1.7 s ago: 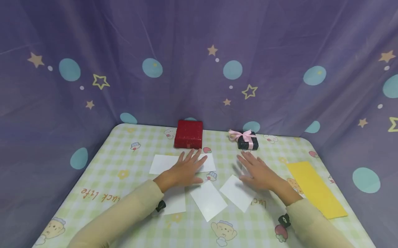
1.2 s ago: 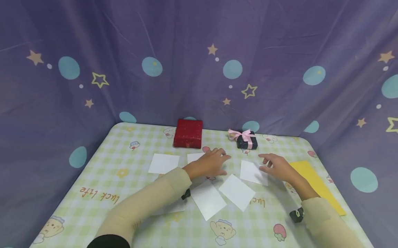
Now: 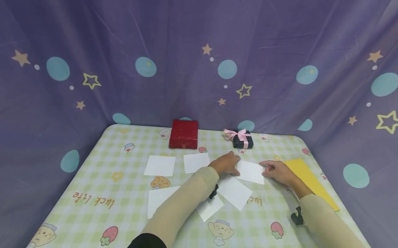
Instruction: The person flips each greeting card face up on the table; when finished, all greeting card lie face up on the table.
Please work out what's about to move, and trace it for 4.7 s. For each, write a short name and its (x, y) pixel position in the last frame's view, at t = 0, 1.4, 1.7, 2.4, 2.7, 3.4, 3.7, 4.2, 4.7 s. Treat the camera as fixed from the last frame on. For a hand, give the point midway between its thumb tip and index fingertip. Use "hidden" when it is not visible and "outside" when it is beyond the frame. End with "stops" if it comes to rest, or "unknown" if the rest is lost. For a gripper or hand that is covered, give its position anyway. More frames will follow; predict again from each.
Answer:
white greeting card with red calligraphy 师恩难忘: (251, 172) (251, 167) (250, 161) (242, 158) (241, 158) stops
left hand: (235, 167) (236, 158) (237, 154) (230, 161) (228, 162) (229, 164) (227, 165) (227, 164) (224, 176)
right hand: (256, 169) (258, 164) (259, 159) (246, 156) (244, 157) (243, 158) (243, 158) (244, 159) (243, 171)

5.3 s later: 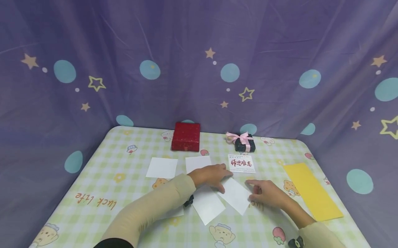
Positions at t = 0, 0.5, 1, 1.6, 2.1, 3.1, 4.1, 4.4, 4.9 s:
white greeting card with sunflowers: (236, 196) (236, 195) (236, 196) (237, 194) (239, 183) (246, 175) (247, 184) stops
left hand: (225, 183) (224, 184) (224, 185) (226, 183) (227, 173) (232, 181) (232, 191) stops
right hand: (243, 189) (242, 194) (242, 195) (243, 191) (248, 187) (250, 175) (249, 181) stops

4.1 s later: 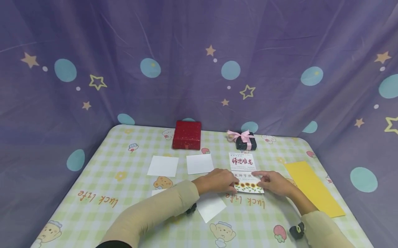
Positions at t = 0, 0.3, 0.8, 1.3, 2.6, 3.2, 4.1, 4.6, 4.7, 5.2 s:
white greeting card with red calligraphy 老师您辛苦了: (200, 164) (200, 164) (200, 164) (200, 164) (200, 164) (200, 164) (200, 163) (201, 162) (202, 161) (208, 156)
left hand: (233, 189) (233, 190) (235, 190) (235, 190) (186, 163) (184, 164) (185, 162) (186, 155) (186, 153) (193, 152)
right hand: (250, 179) (250, 179) (251, 180) (251, 181) (219, 159) (207, 159) (207, 159) (209, 159) (210, 158) (215, 150)

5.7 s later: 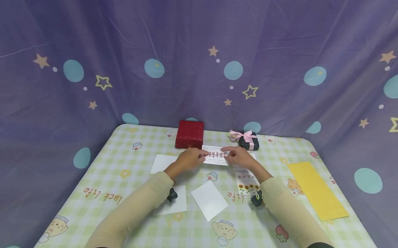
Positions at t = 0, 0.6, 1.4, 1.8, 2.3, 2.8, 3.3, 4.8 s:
white greeting card with pink carnations: (210, 200) (210, 200) (210, 200) (210, 200) (210, 200) (210, 200) (210, 200) (211, 186)
left hand: (202, 156) (206, 160) (206, 162) (205, 163) (205, 164) (202, 179) (200, 186) (197, 174)
right hand: (219, 154) (221, 157) (220, 159) (220, 160) (220, 160) (215, 177) (214, 190) (219, 187)

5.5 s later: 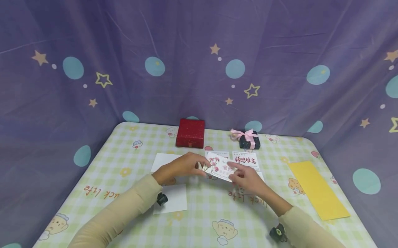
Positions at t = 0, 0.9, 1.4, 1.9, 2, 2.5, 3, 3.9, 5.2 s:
white greeting card with pink carnations: (219, 167) (220, 182) (220, 183) stops
left hand: (204, 172) (207, 183) (208, 183) (209, 182) (209, 182) (208, 183) (197, 172) (152, 160) (152, 161)
right hand: (223, 171) (222, 179) (223, 181) (224, 181) (224, 181) (223, 182) (219, 167) (180, 162) (174, 163)

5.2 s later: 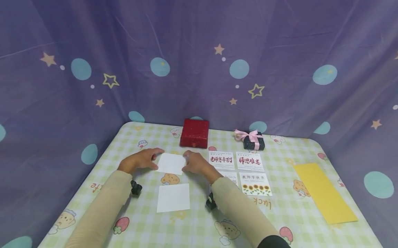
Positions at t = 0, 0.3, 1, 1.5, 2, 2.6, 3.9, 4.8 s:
white greeting card with red calligraphy 桃李满天下: (171, 163) (171, 162) (176, 150) (189, 152) (192, 156) stops
left hand: (156, 160) (156, 157) (160, 149) (173, 157) (180, 158) (182, 160) (182, 160) (164, 179)
right hand: (178, 163) (179, 161) (184, 153) (193, 151) (195, 156) (195, 158) (196, 158) (184, 178)

